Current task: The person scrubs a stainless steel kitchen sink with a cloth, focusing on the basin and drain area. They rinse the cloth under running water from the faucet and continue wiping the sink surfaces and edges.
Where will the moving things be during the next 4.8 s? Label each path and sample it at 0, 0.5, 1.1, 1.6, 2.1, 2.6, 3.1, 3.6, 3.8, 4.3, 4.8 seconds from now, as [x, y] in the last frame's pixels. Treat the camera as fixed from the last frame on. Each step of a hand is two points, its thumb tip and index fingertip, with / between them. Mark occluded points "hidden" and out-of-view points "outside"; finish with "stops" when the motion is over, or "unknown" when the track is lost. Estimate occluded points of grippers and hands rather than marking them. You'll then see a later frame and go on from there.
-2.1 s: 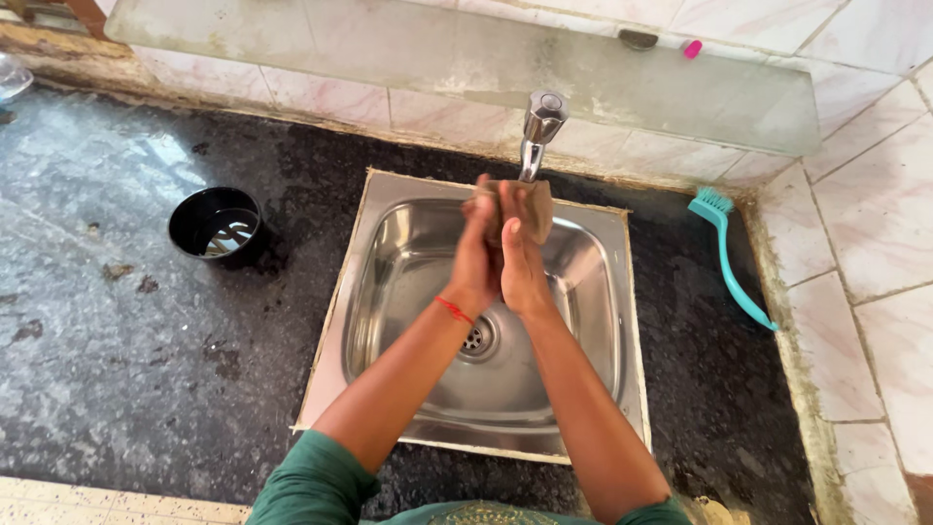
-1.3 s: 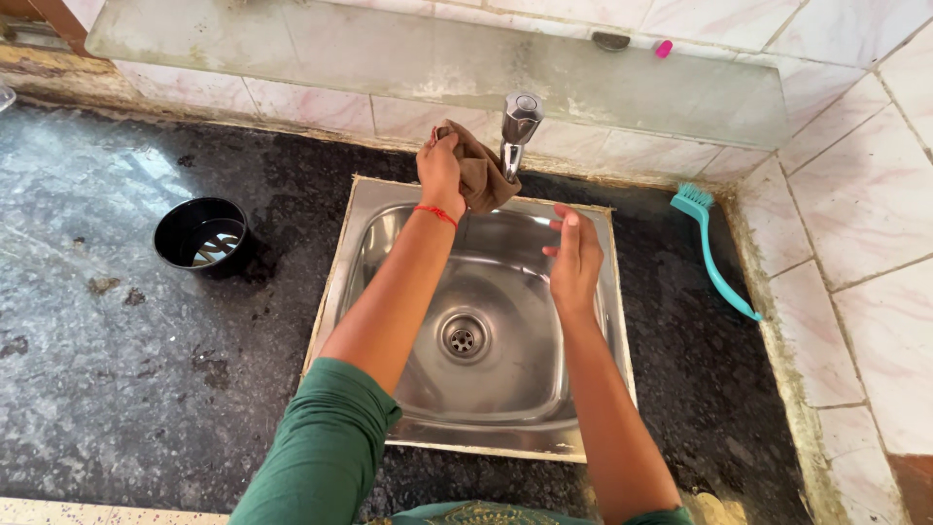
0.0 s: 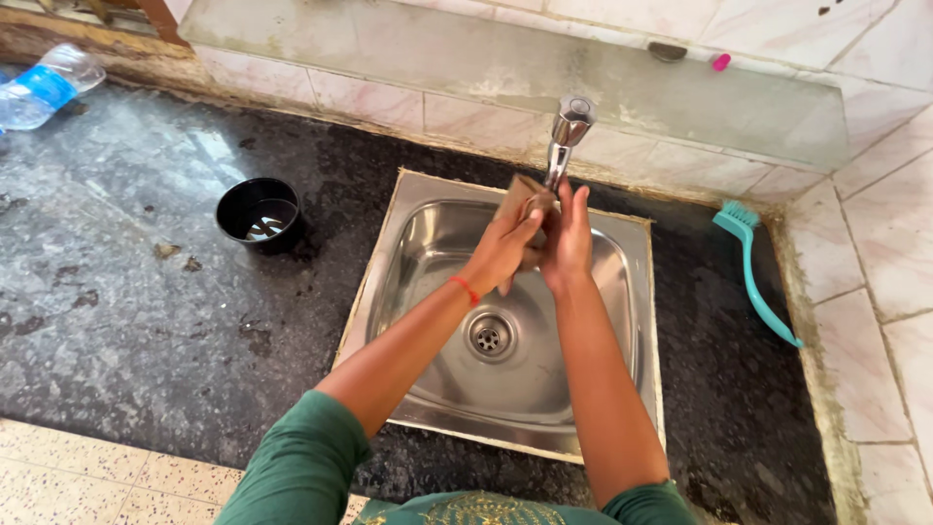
brown cloth: [525, 219] [544, 179] [516, 223] [542, 215] [520, 233] [544, 162] [539, 199] [545, 156] [533, 203] [519, 208] [548, 239]
left hand: [536, 212]/[541, 195] [515, 141]/[519, 133] [494, 197]/[499, 199] [519, 183]/[527, 178] [499, 210]/[499, 204] [513, 139]/[519, 133] [502, 142]/[510, 147] [502, 117]/[511, 124] [500, 165]/[508, 169] [481, 176]/[482, 181] [523, 201]/[533, 205]
right hand: [581, 194]/[548, 180] [565, 167]/[587, 152] [549, 205]/[546, 202] [576, 203]/[583, 180] [549, 227]/[569, 209] [583, 170]/[613, 146] [579, 181]/[603, 158] [579, 143]/[601, 119] [566, 189]/[582, 172] [553, 195]/[561, 182] [577, 225]/[572, 212]

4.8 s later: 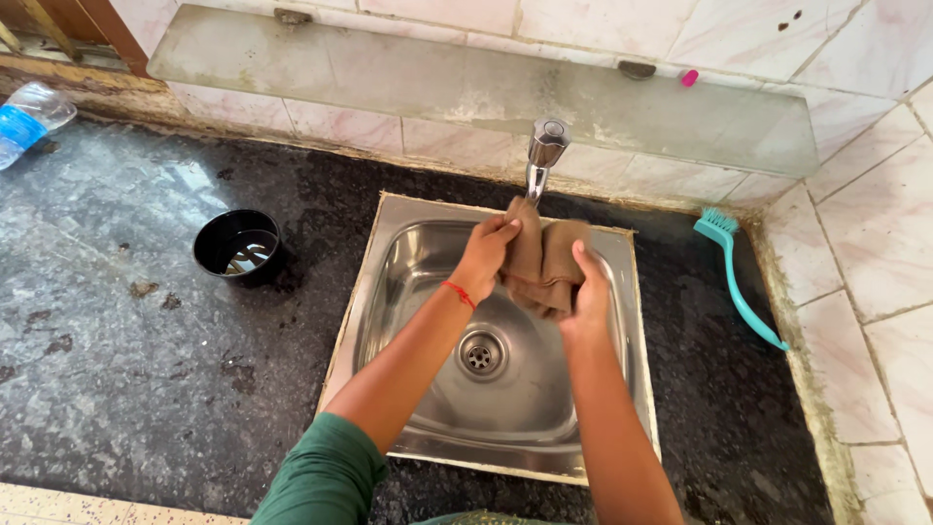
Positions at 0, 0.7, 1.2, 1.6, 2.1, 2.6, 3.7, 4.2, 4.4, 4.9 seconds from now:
brown cloth: [542, 258] [528, 212] [523, 226] [452, 248] [533, 222] [519, 247] [537, 230] [518, 273] [529, 301] [534, 319]
left hand: [517, 220]/[526, 223] [515, 160]/[531, 153] [503, 188]/[515, 177] [408, 206]/[462, 214] [548, 193]/[538, 163] [505, 219]/[532, 200] [506, 195]/[501, 192] [498, 243]/[487, 245] [478, 276]/[463, 267] [410, 307]/[412, 279]
right hand: [572, 244]/[566, 230] [525, 185]/[538, 157] [525, 241]/[543, 199] [482, 229]/[480, 205] [605, 236]/[597, 225] [546, 226]/[554, 209] [561, 209]/[581, 194] [541, 256]/[552, 248] [539, 284]/[554, 273] [531, 363]/[531, 329]

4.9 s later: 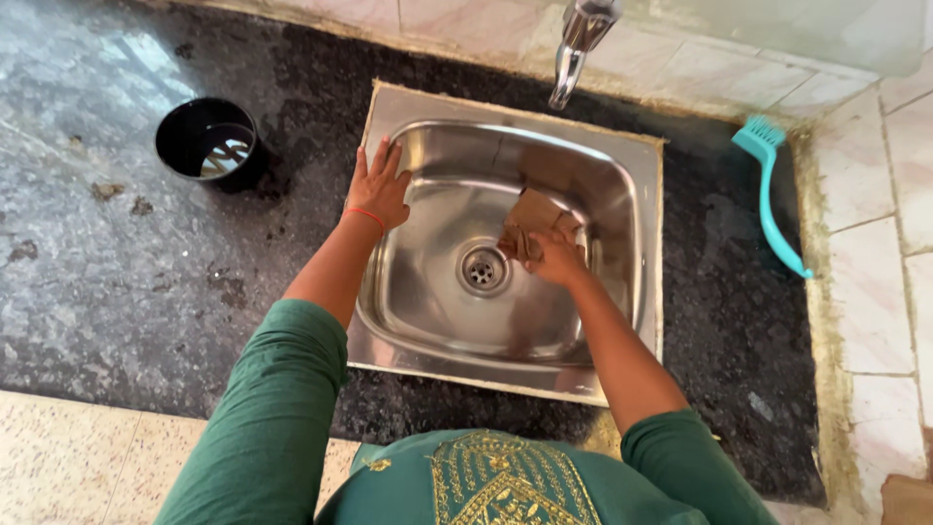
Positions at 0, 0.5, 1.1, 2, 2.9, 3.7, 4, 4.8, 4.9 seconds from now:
brown cloth: [536, 223] [538, 220] [418, 265] [558, 239] [416, 264] [569, 264] [566, 288] [566, 258] [566, 260]
left hand: [403, 204]/[405, 173] [410, 215]/[407, 174] [413, 223]/[408, 183] [413, 220]/[409, 187] [410, 219]/[407, 188] [412, 213]/[410, 183] [417, 212]/[415, 182] [426, 198]/[422, 171] [426, 198]/[422, 170]
right hand: [528, 268]/[532, 234] [503, 237]/[525, 210] [402, 312]/[390, 275] [516, 247]/[546, 219] [406, 314]/[389, 278] [524, 283]/[544, 253] [515, 303]/[542, 270] [522, 281]/[540, 242] [522, 286]/[540, 246]

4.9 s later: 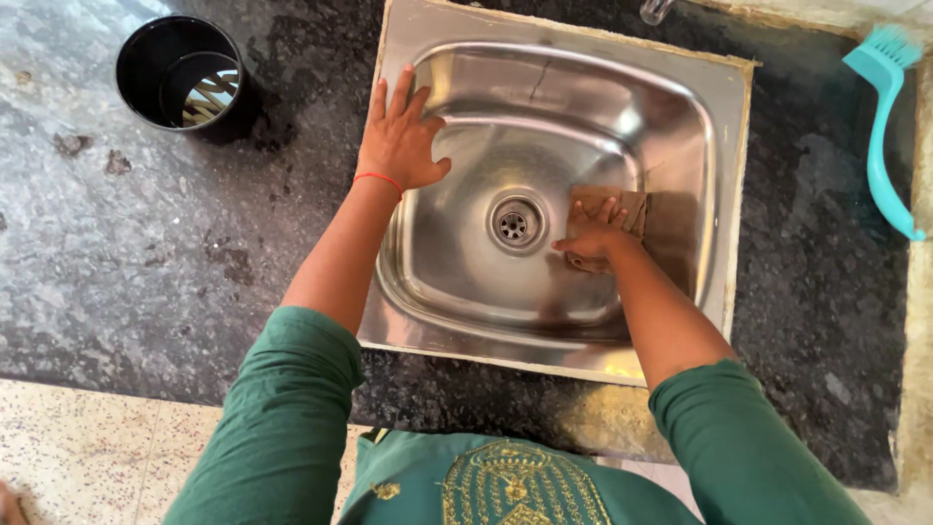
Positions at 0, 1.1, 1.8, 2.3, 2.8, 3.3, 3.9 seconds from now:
brown cloth: [605, 222] [597, 214] [599, 227] [603, 224] [589, 188] [436, 213] [524, 297]
left hand: [445, 163]/[440, 124] [438, 177]/[433, 140] [440, 178]/[435, 142] [443, 172]/[437, 137] [446, 175]/[438, 136] [452, 168]/[441, 137] [421, 209]/[424, 178]
right hand: [551, 251]/[575, 201] [545, 243]/[571, 189] [548, 258]/[573, 204] [555, 262]/[575, 203] [528, 223]/[560, 165] [425, 268]/[397, 217] [556, 333]/[505, 331]

